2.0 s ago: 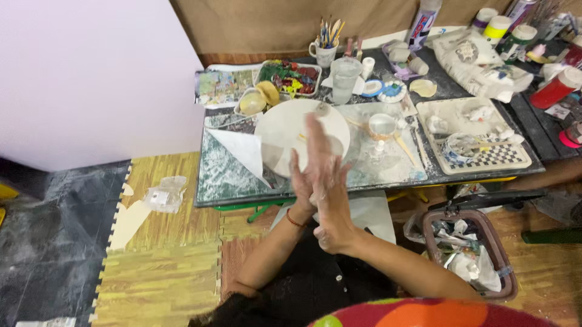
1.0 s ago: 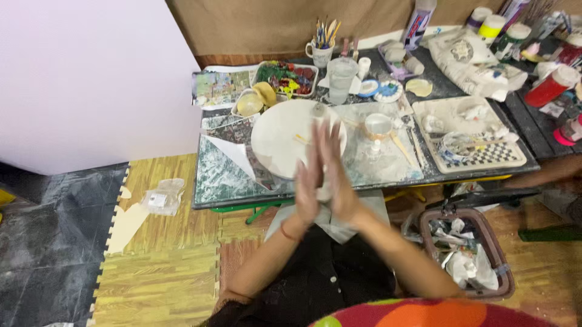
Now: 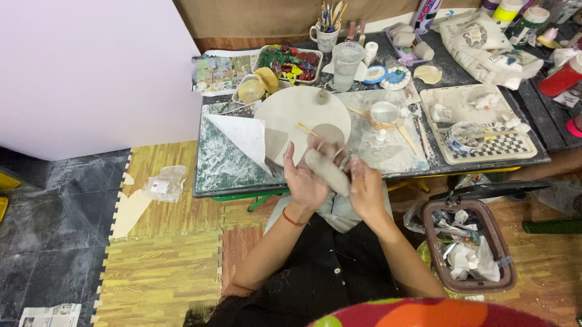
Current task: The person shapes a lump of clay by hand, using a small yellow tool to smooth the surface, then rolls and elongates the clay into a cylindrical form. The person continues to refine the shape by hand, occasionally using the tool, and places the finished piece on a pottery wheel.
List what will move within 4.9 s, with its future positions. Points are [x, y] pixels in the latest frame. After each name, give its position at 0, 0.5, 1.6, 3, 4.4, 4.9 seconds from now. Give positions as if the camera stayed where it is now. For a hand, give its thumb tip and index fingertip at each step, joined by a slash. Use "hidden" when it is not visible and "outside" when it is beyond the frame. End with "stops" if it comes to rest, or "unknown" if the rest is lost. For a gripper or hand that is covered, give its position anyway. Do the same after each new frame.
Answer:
grey clay roll: [328, 173] [306, 194] [314, 174] [311, 186] [343, 146] [331, 160]
left hand: [291, 144]/[322, 137] [290, 146]/[308, 102] [309, 151]/[333, 128] [300, 146]/[332, 124] [343, 144]/[365, 129] [298, 124]/[313, 153]
right hand: [354, 158]/[342, 173] [308, 192]/[321, 143] [316, 170]/[322, 134] [324, 155]/[335, 123] [348, 163]/[356, 147] [338, 178]/[349, 149]

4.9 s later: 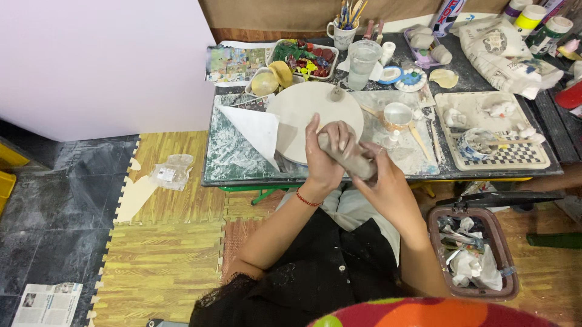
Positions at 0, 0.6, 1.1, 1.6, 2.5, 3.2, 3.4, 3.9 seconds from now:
grey clay roll: [346, 156] [356, 155] [354, 169] [344, 173] [340, 177] [341, 163] [337, 160] [341, 163]
small clear spray bottle: [393, 141] [393, 141] [393, 141] [393, 141] [393, 141] [402, 142] [404, 142] [386, 173]
left hand: [315, 118]/[329, 149] [345, 129]/[365, 125] [346, 141]/[369, 148] [366, 176]/[357, 172] [357, 172]/[349, 168] [360, 162]/[352, 167] [355, 158]/[347, 167] [357, 158]/[347, 163]
right hand: [352, 176]/[365, 146] [346, 179]/[352, 158] [339, 192]/[341, 189] [336, 192]/[341, 158] [340, 172]/[324, 156] [402, 156]/[399, 133] [386, 140]/[417, 129] [381, 166]/[395, 132]

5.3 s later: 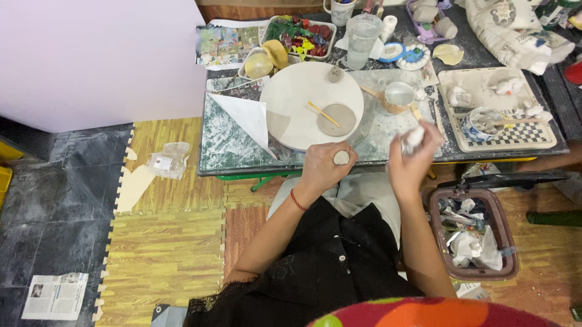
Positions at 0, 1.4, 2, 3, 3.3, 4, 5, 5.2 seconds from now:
grey clay roll: [341, 159] [343, 162] [339, 160] [346, 161] [363, 175] [364, 189] [331, 184] [330, 179]
small clear spray bottle: [410, 145] [402, 123] stops
left hand: [355, 151]/[348, 154] [355, 164]/[355, 160] [355, 169]/[346, 158] [337, 146]/[335, 118] [354, 182]/[356, 157] [375, 199]/[373, 180] [317, 150]/[321, 175] [279, 149]/[320, 165]
right hand: [397, 138]/[422, 123] [345, 187]/[347, 160] [338, 197]/[341, 166] [355, 184]/[363, 166] [382, 182]/[390, 169] [339, 201]/[382, 159] [348, 197]/[336, 190] [350, 195]/[341, 185]

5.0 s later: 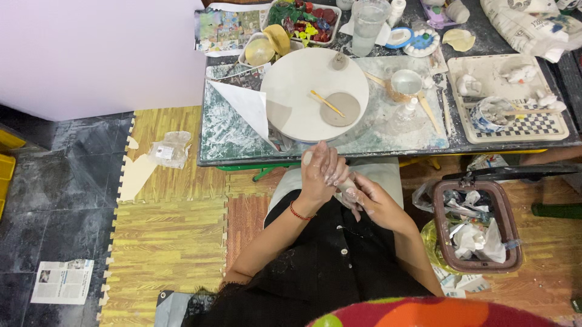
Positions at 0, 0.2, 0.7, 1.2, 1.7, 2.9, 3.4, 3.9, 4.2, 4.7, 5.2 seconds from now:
grey clay roll: [333, 177] [332, 172] [328, 177] [335, 183] [342, 183] [351, 191] [355, 195] [357, 175] [356, 183] stops
left hand: [318, 142]/[322, 169] [279, 142]/[322, 158] [276, 139]/[315, 159] [336, 161]/[338, 175] [355, 181]/[355, 170] [370, 186]/[359, 191] [370, 191]/[359, 187] [364, 188]/[364, 150] [366, 193]/[356, 154] [368, 191]/[343, 158] [372, 190]/[353, 151]
right hand: [350, 190]/[339, 182] [353, 187]/[343, 178] [347, 187]/[343, 184] [351, 189]/[336, 203] [354, 205]/[348, 186] [351, 211]/[348, 161] [350, 192]/[345, 165] [357, 188]/[378, 159] [355, 189]/[362, 178] [351, 185]/[359, 165] [362, 180]/[360, 166]

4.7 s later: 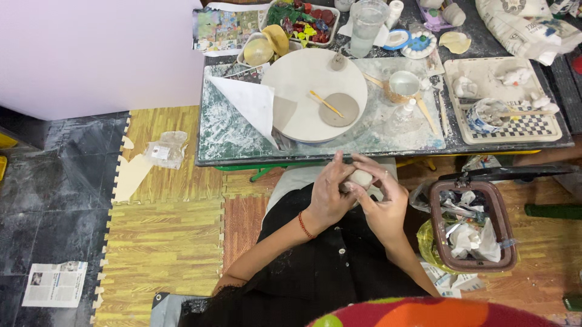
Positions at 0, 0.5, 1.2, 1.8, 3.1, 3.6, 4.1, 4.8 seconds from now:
grey clay roll: [358, 181] [356, 181] [350, 190] [342, 190] [329, 184] [331, 159] [356, 149] [335, 155]
left hand: [366, 190]/[342, 157] [370, 189]/[351, 149] [376, 195]/[365, 151] [370, 190]/[360, 147] [311, 149]/[316, 178] [306, 111]/[323, 69] [336, 125]/[355, 79] [332, 90]/[355, 68]
right hand: [349, 184]/[358, 164] [361, 178]/[358, 165] [363, 187]/[358, 181] [358, 184]/[360, 159] [329, 208]/[333, 197] [344, 171]/[340, 115] [387, 132]/[378, 73] [350, 147]/[342, 100]

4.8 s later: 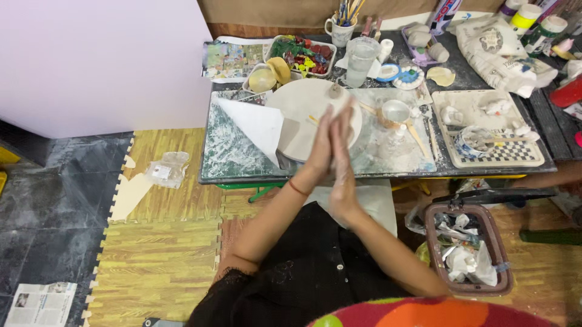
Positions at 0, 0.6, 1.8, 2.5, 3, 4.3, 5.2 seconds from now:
grey clay roll: [333, 169] hidden [355, 157] [357, 158] hidden [323, 146] [345, 179]
left hand: [332, 111]/[352, 94] [358, 143]/[360, 118] [345, 141]/[358, 137] [343, 141]/[356, 112] [323, 101]/[331, 77] [290, 101]/[293, 119] [299, 140]/[336, 123]
right hand: [347, 160]/[340, 120] [374, 100]/[383, 68] [347, 164]/[357, 143] [380, 113]/[395, 77] [337, 147]/[338, 102] [373, 116]/[364, 95] [358, 191]/[357, 164]

